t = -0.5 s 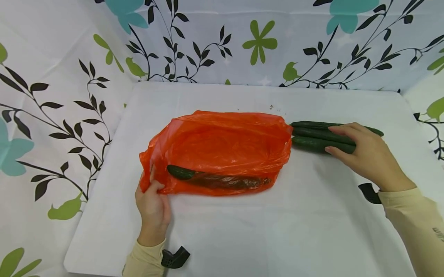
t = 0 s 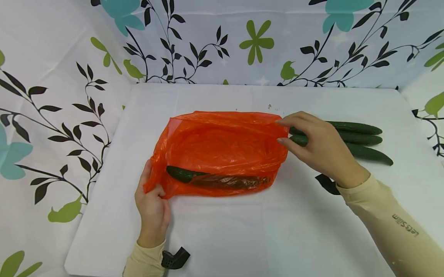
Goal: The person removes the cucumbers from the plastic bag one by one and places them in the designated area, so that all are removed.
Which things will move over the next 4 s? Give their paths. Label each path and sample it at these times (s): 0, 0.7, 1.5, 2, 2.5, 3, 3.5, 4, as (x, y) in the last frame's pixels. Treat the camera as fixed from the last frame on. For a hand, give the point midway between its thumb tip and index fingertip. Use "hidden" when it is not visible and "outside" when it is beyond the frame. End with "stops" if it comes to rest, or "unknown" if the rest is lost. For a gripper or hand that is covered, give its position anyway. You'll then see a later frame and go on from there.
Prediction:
dark green cucumber: (217, 181) (217, 181) (216, 181) (217, 181) (217, 180) (216, 179) (211, 168) (212, 156)
right hand: (275, 134) (221, 155) (214, 175) (218, 181) (219, 181) (222, 179) (222, 170) (225, 165)

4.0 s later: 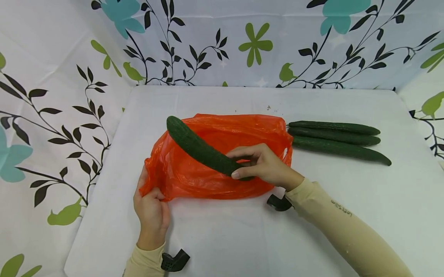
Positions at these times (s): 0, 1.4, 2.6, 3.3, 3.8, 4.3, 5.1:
dark green cucumber: (212, 157) (373, 115) (339, 140) (339, 157) (341, 165) stops
right hand: (225, 166) (343, 131) (346, 151) (343, 163) stops

